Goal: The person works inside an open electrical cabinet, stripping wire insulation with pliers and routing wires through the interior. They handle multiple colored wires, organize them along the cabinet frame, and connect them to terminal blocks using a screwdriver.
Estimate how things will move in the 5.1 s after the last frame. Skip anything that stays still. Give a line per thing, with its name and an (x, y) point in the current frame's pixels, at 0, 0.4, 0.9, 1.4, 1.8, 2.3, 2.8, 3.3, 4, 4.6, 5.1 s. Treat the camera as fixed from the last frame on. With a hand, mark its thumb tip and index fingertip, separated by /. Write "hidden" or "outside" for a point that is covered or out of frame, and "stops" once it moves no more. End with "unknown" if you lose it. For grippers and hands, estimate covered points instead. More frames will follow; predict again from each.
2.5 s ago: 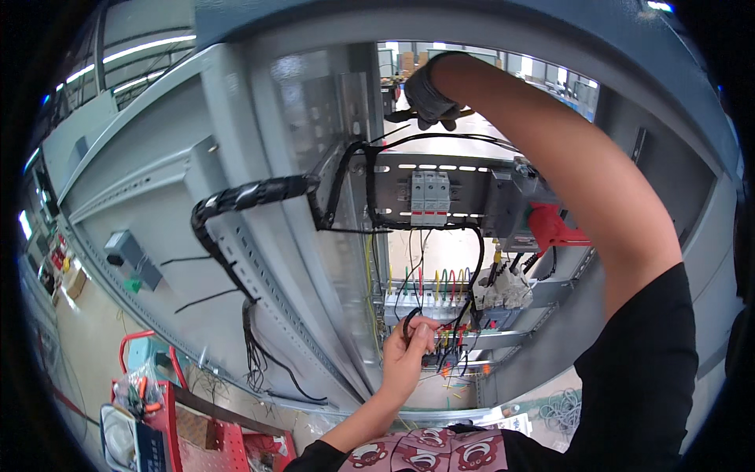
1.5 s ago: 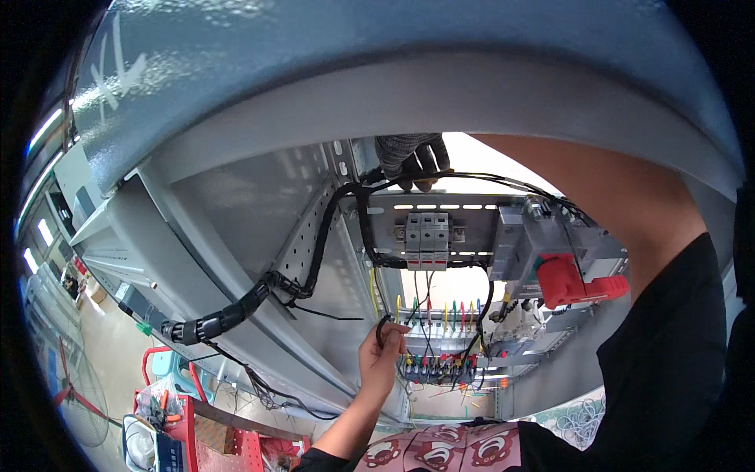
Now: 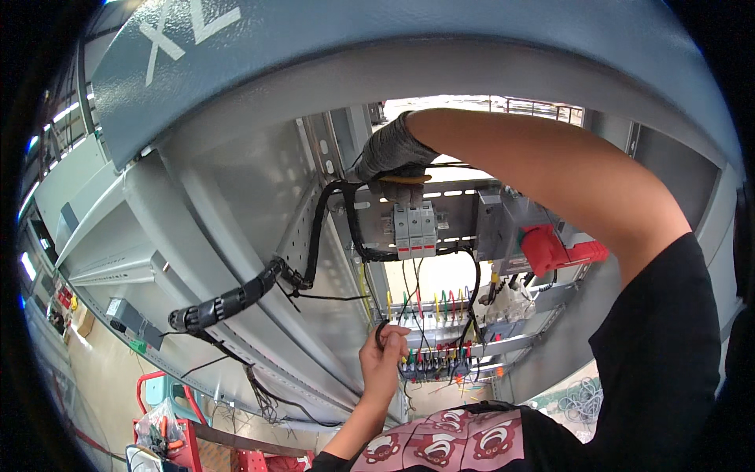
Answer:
yellow-handled cutting pliers: (395, 179) (348, 175) (394, 165) (399, 226) (404, 298) (410, 407) (405, 401) (316, 291) (353, 324) (350, 348) (406, 374)
black spiral cable wrap strip: (380, 332) (375, 359) (368, 382) (375, 376) (381, 386) (363, 407) (308, 445) (324, 453) (359, 332) (376, 365) (423, 371)
black cable tie tail: (359, 166) (359, 166) hidden hidden hidden (435, 391) (381, 435) hidden hidden hidden hidden
left hand: (395, 334)/(404, 333) (394, 361)/(402, 357) (385, 381)/(391, 380) (391, 380)/(397, 379) (397, 388)/(403, 386) (389, 399)/(367, 374) (332, 434)/(335, 435) (334, 446)/(335, 445) (327, 341)/(339, 321) (380, 371)/(353, 351) (411, 381)/(400, 366)
right hand: (349, 181)/(381, 191) (349, 182)/(382, 189) (351, 159)/(380, 175) (349, 180)/(360, 162) (381, 137)/(373, 131) (439, 397)/(434, 376) (418, 404)/(405, 393) (329, 305)/(331, 275) (349, 345)/(343, 332) (359, 377)/(346, 344) (402, 417)/(357, 392)

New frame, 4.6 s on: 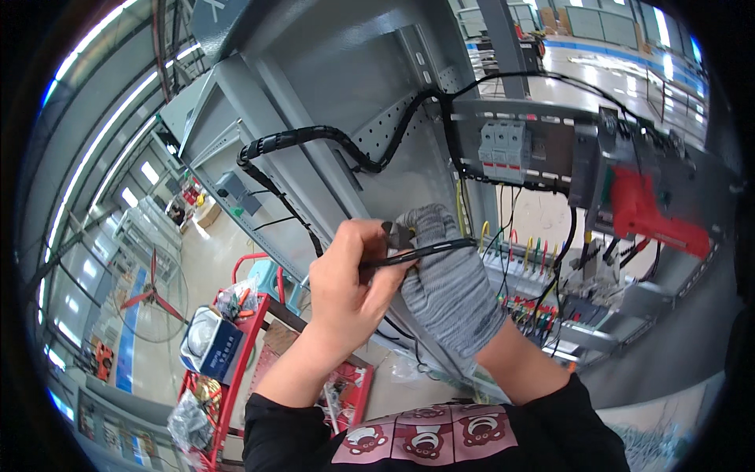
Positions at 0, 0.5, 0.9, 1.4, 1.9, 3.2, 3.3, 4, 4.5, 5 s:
yellow-handled cutting pliers: (401, 240) (442, 286) (417, 216) (386, 211) (381, 202) (379, 211) (381, 211) (379, 207) (381, 208) (371, 214)
black spiral cable wrap strip: (407, 256) (437, 273) (378, 211) (392, 212) (388, 219) (385, 222) (386, 222) (377, 219) (378, 220) (371, 230)
left hand: (411, 266)/(387, 230) (421, 278)/(414, 254) (348, 224)/(355, 185) (346, 218)/(361, 199) (350, 215)/(356, 204) (341, 215)/(352, 202) (343, 216)/(352, 201) (333, 218)/(349, 196) (335, 222)/(349, 198) (332, 229)/(337, 208)
right hand: (398, 270)/(399, 235) (413, 325)/(389, 283) (408, 232)/(406, 256) (385, 215)/(387, 231) (379, 230)/(376, 223) (376, 235)/(385, 228) (378, 237)/(385, 227) (367, 225)/(382, 237) (370, 225)/(375, 228) (368, 224)/(373, 220)

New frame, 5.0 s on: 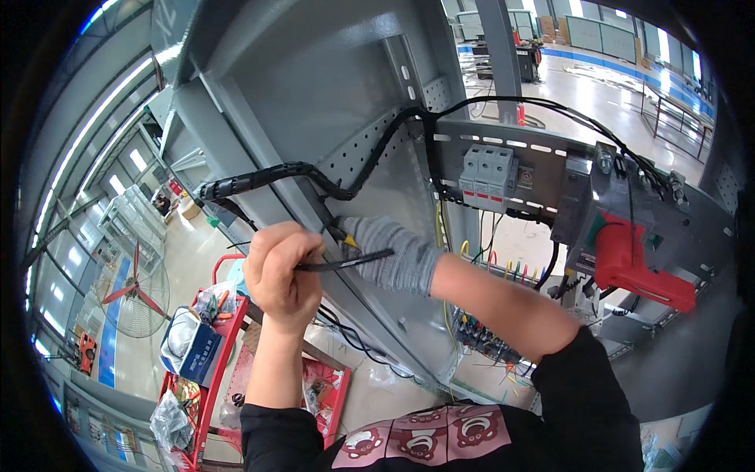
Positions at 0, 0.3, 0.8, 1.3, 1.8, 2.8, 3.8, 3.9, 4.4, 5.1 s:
yellow-handled cutting pliers: (344, 237) (423, 177) (333, 129) (358, 116) (365, 302) (283, 237) (294, 255) (295, 255) (298, 249) (328, 249)
black spiral cable wrap strip: (340, 264) (306, 223) (243, 138) (220, 131) (190, 251) (244, 202) (264, 194) stops
black wrapped wire harness: (262, 177) (262, 177) (253, 145) (260, 133) (243, 172) stops
black cable tie tail: (237, 241) (237, 241) (237, 241) (237, 241) (237, 241) (247, 211) hidden hidden hidden hidden
left hand: (301, 260)/(305, 243) (294, 287)/(278, 268) (239, 166)/(213, 179) (232, 170)/(211, 170) (196, 258)/(205, 245) (239, 212)/(243, 200) (259, 205)/(270, 197) stops
right hand: (341, 248)/(346, 242) (376, 202)/(386, 178) (310, 145)/(334, 141) (320, 145)/(346, 141) (346, 299)/(347, 308) (268, 239)/(272, 249) (282, 227)/(290, 229) (283, 227)/(291, 228) (285, 223)/(294, 227) (312, 198)/(328, 222)

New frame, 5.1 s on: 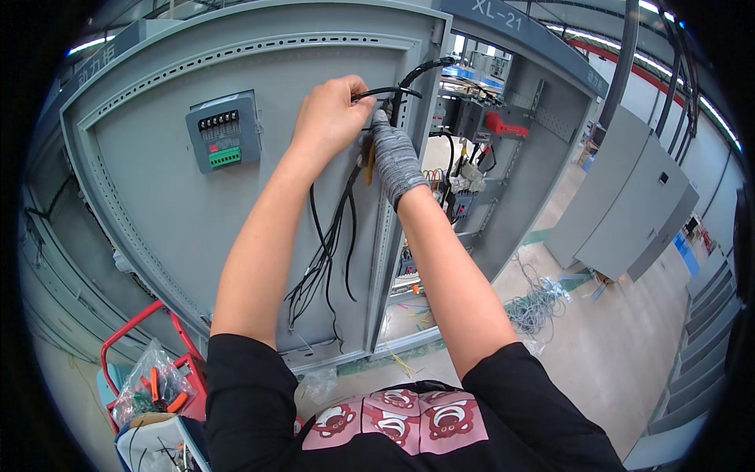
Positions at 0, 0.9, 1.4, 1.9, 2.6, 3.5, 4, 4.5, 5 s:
yellow-handled cutting pliers: (372, 158) (367, 188) (357, 176) (357, 160) hidden outside hidden hidden hidden
black spiral cable wrap strip: (380, 91) (359, 113) (376, 118) (359, 118) (403, 290) (343, 425) (336, 441) (339, 359) (482, 242)
left hand: (371, 100)/(363, 100) (359, 134)/(344, 136) (366, 127)/(355, 131) (357, 126)/(344, 135) (393, 293)/(390, 274) (352, 435)/(347, 437) (339, 452)/(336, 448) (347, 379)/(356, 375) (440, 238)/(434, 229)
right hand: (372, 113)/(364, 140) (362, 161)/(352, 180) (358, 144)/(347, 166) (347, 153)/(351, 150) (417, 197)/(412, 203) outside/(170, 465) (188, 393)/(170, 379) (346, 359)/(332, 353) (482, 244)/(475, 249)

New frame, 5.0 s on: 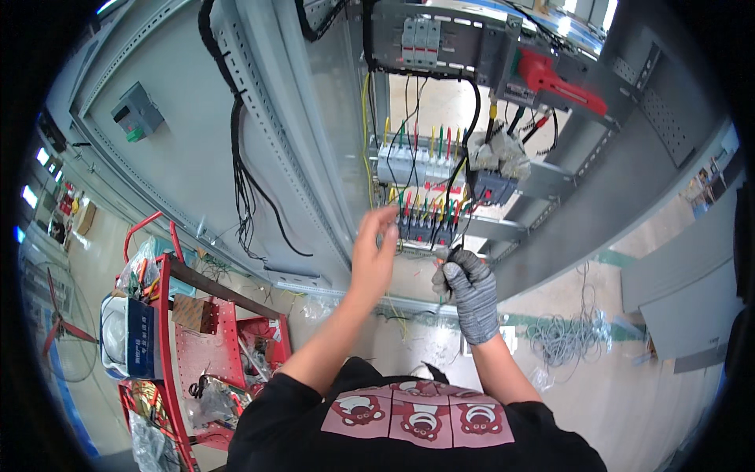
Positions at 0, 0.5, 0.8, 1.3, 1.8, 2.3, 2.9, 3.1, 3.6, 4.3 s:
black spiral cable wrap strip: (449, 258) (414, 144) (378, 91) (358, 92) (362, 89) (362, 92) (360, 97) (364, 93) (357, 90) (361, 98)
yellow-green ground wire: (367, 142) (369, 83) (364, 85) stops
left hand: (390, 227)/(391, 212) (372, 91)/(362, 85) (365, 93)/(361, 85) (354, 90)/(355, 83) (356, 84)/(357, 88) (357, 87)/(357, 87) (350, 85)/(358, 93) (356, 84)/(362, 91) (354, 95)/(351, 94) (357, 103)/(357, 97)
right hand: (444, 262)/(437, 262) (418, 153)/(417, 151) (386, 96)/(385, 98) (363, 91)/(361, 96) (366, 91)/(363, 95) (362, 92)/(361, 88) (364, 93)/(361, 90) (365, 92)/(364, 89) (365, 90)/(363, 85) (361, 97)/(357, 97)

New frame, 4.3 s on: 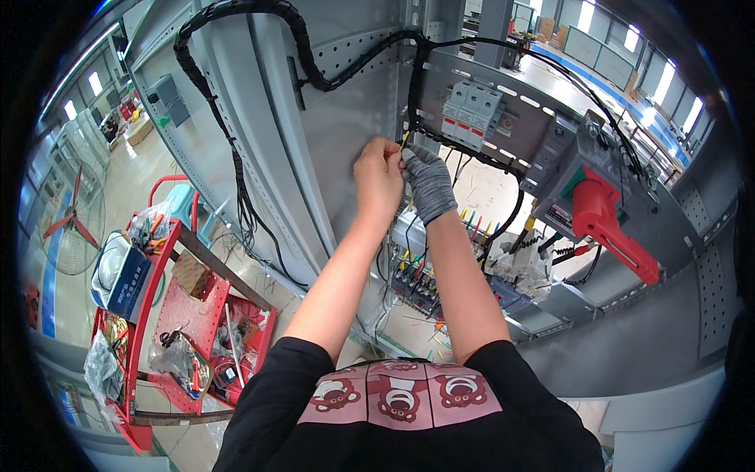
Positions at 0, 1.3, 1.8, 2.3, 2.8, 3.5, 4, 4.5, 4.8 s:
black spiral cable wrap strip: (402, 153) (404, 162) (399, 157) (404, 152) (410, 160) (372, 278) (424, 239) (388, 260) (407, 270)
yellow-green ground wire: (406, 140) (400, 151) (402, 156) (402, 158) (389, 191) (371, 237) (397, 227) (372, 257) (363, 254)
left hand: (395, 158)/(396, 152) (394, 166)/(395, 153) (396, 160)/(402, 151) (395, 156)/(396, 143) (407, 156)/(398, 157) (317, 384)/(321, 379) (399, 239)/(403, 241) (346, 348)/(347, 352) (319, 385)/(319, 386)
right hand: (404, 151)/(401, 149) (404, 143)/(402, 142) (408, 140)/(402, 142) (407, 144)/(407, 137) (407, 142)/(404, 147) (400, 142)/(402, 144) stops

